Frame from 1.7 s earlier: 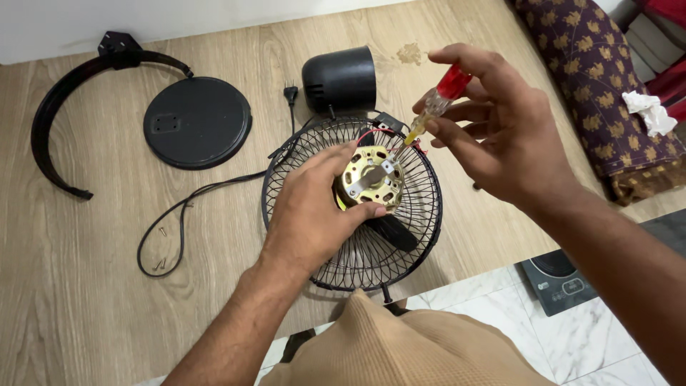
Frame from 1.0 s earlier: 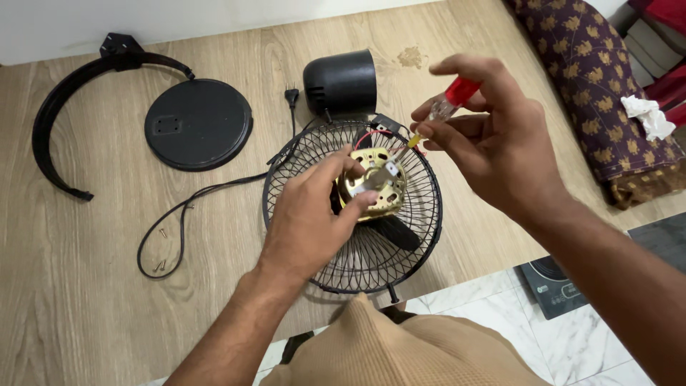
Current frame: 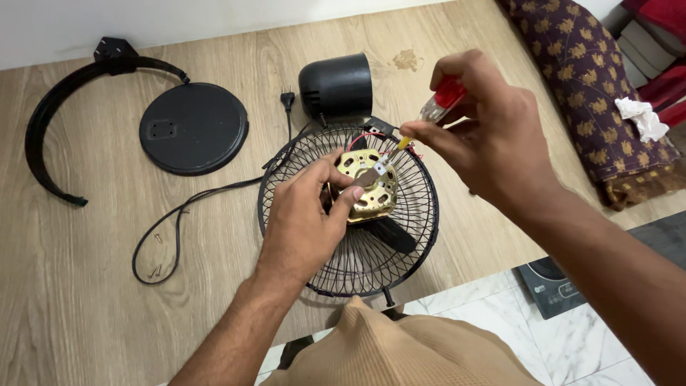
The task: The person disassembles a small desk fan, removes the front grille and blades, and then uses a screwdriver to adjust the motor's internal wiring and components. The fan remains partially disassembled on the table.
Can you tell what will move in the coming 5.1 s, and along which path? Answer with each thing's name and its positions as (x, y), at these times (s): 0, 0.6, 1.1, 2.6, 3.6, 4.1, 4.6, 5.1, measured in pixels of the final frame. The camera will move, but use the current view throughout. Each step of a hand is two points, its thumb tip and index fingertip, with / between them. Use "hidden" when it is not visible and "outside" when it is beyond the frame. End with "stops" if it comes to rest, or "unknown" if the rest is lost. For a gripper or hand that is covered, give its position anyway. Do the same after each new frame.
red and yellow screwdriver: (424, 119) (421, 128) (450, 133) (466, 209) (461, 194) (472, 202) (461, 202) (467, 203)
fan motor with black wire grille: (357, 199) (356, 201) (360, 201) (369, 212) (351, 185) stops
left hand: (358, 190)/(349, 187) (360, 193)/(351, 188) (381, 189)/(372, 184) (408, 253)/(390, 173) (392, 223)/(393, 157) (395, 222)/(400, 158) (391, 218)/(395, 157) (395, 223)/(396, 160)
right hand: (408, 130)/(440, 81) (432, 131)/(426, 104) (451, 142)/(455, 121) (457, 214)/(453, 199) (462, 194)/(466, 200) (468, 217)/(468, 195) (452, 203)/(454, 197) (467, 221)/(468, 210)

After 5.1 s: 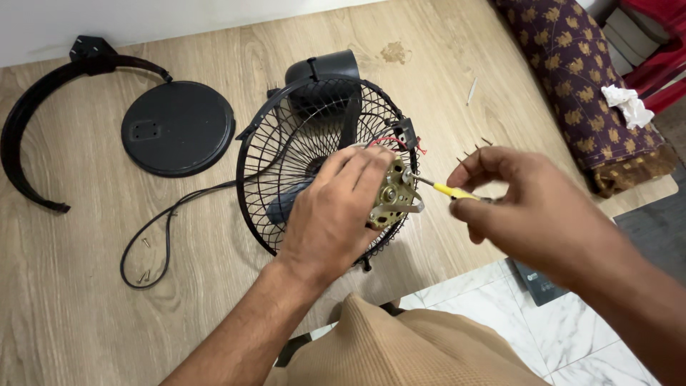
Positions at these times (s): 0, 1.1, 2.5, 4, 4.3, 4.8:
red and yellow screwdriver: (461, 194) (451, 196) (432, 187) (433, 159) (437, 172) (424, 168)
left hand: (389, 216)/(389, 152) (388, 217)/(388, 153) (380, 219)/(385, 153) (381, 222)/(366, 142) (388, 222)/(354, 122) (335, 176)/(337, 169)
right hand: (461, 212)/(462, 201) (451, 205)/(446, 190) (440, 199)/(435, 186) (438, 168)/(439, 174) (407, 184)/(416, 176) (392, 180)/(401, 168)

